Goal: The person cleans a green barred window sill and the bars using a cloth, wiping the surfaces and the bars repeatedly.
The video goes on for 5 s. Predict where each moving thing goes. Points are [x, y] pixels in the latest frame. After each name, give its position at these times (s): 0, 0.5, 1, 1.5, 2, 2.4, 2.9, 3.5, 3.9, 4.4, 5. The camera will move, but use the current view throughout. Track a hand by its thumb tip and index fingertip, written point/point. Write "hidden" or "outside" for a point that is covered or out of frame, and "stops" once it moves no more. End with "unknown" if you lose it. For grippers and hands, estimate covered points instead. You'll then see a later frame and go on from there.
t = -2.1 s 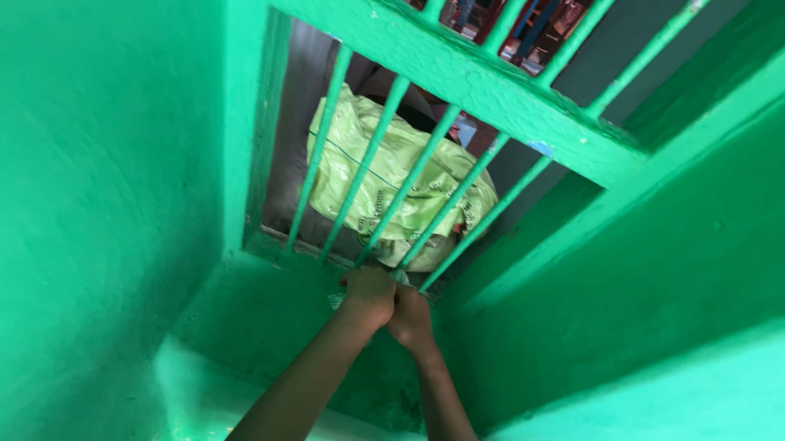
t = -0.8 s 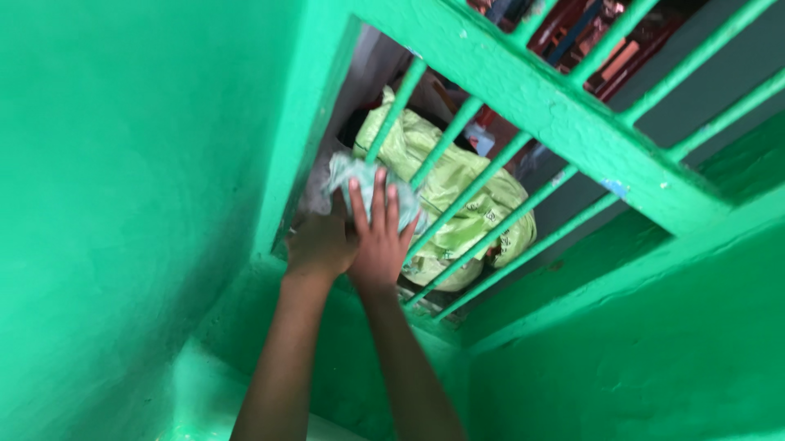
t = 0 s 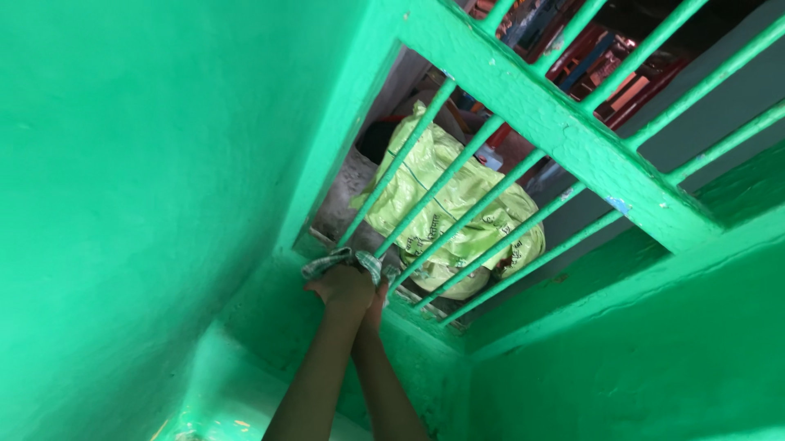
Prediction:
green and white checked cloth: [343, 261] [331, 239] [340, 258] [407, 291] [443, 351] [442, 363] [426, 338] [378, 342] [353, 326] [378, 302] [256, 362]
left hand: [363, 276]/[343, 272] [360, 250]/[319, 238] [380, 278]/[330, 259] [439, 321]/[391, 289] [444, 335]/[439, 331] [390, 291]/[391, 289] [375, 279]/[375, 278] [373, 279]/[369, 278] [362, 260]/[358, 256] [339, 249]/[338, 241] [392, 252]/[392, 249]
right hand: [336, 292]/[347, 269] [328, 276]/[329, 255] [374, 279]/[345, 271] [415, 322]/[401, 304] [447, 334]/[456, 310] [444, 347]/[465, 326] [429, 326]/[441, 298] [401, 331]/[408, 304] [345, 367]/[347, 319] [361, 345]/[368, 304] [269, 377]/[265, 345]

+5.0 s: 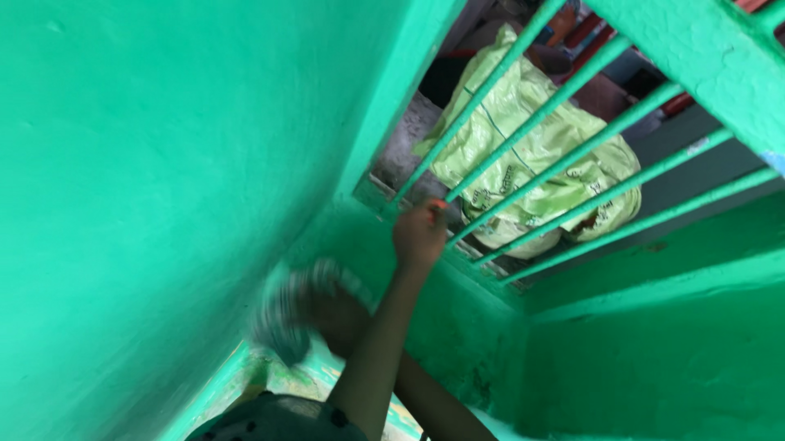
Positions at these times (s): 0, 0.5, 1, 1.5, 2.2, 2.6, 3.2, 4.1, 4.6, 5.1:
green and white checked cloth: [294, 309] [422, 251] [537, 254] [561, 229] [526, 332] [507, 282] [513, 295] [689, 335] outside outside
left hand: [440, 208]/[441, 205] [545, 246]/[552, 237] [582, 237]/[546, 222] [580, 192]/[579, 165] [568, 284]/[606, 264] [564, 264]/[562, 226] [576, 264]/[539, 234] [780, 312]/[776, 238] [668, 252]/[665, 201] [636, 276]/[638, 247]
right hand: [306, 324]/[304, 293] [440, 293]/[442, 275] [533, 282]/[521, 279] [576, 271]/[610, 254] [573, 280]/[589, 271] [564, 286]/[574, 280] [583, 280]/[588, 276] [612, 325]/[632, 309] outside outside

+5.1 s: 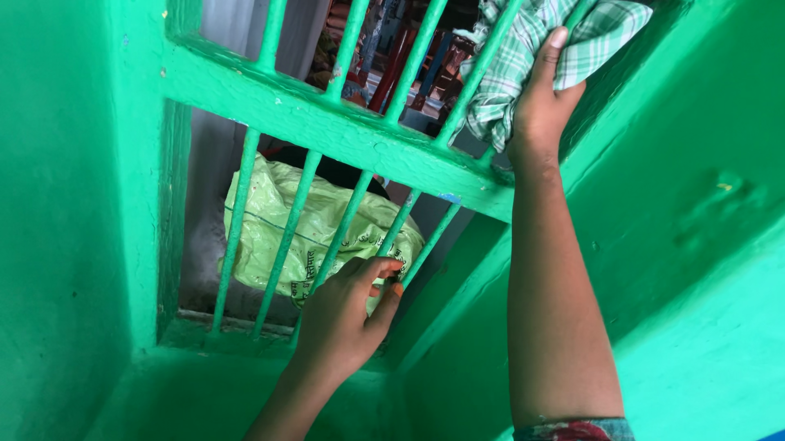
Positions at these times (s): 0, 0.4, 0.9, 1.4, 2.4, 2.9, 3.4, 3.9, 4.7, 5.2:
green and white checked cloth: [540, 55] [528, 80] [532, 84] [535, 83] [570, 55] [518, 71] [489, 82] [485, 114] [483, 133] [488, 100]
left hand: [398, 289]/[394, 265] [406, 294]/[403, 271] [402, 262]/[409, 235] [428, 91]/outside [418, 92]/outside [413, 84]/outside [403, 79]/outside [399, 80]/outside [387, 92]/[385, 7] [389, 76]/outside
right hand: [559, 37]/[555, 30] [561, 52]/[554, 47] [555, 64]/[553, 49] [550, 72]/[529, 92] [490, 45]/outside [423, 81]/outside [428, 116]/[472, 27] [412, 111]/[461, 82] [420, 146]/[438, 139] [430, 115]/[477, 124]

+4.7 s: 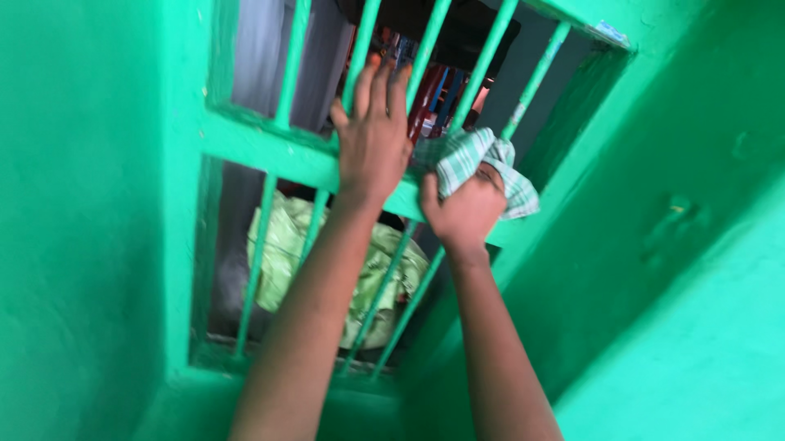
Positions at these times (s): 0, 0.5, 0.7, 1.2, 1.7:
green and white checked cloth: [481, 165] [487, 137] [487, 149] [499, 168] [520, 153]
left hand: [401, 131]/[398, 68] [402, 120]/[394, 48] [405, 128]/[398, 57] [413, 135]/[406, 63] [389, 75]/[360, 3]
right hand: [427, 176]/[443, 170] [438, 150]/[478, 157] [437, 158]/[473, 170] [449, 182]/[464, 177] [491, 159]/[498, 157]

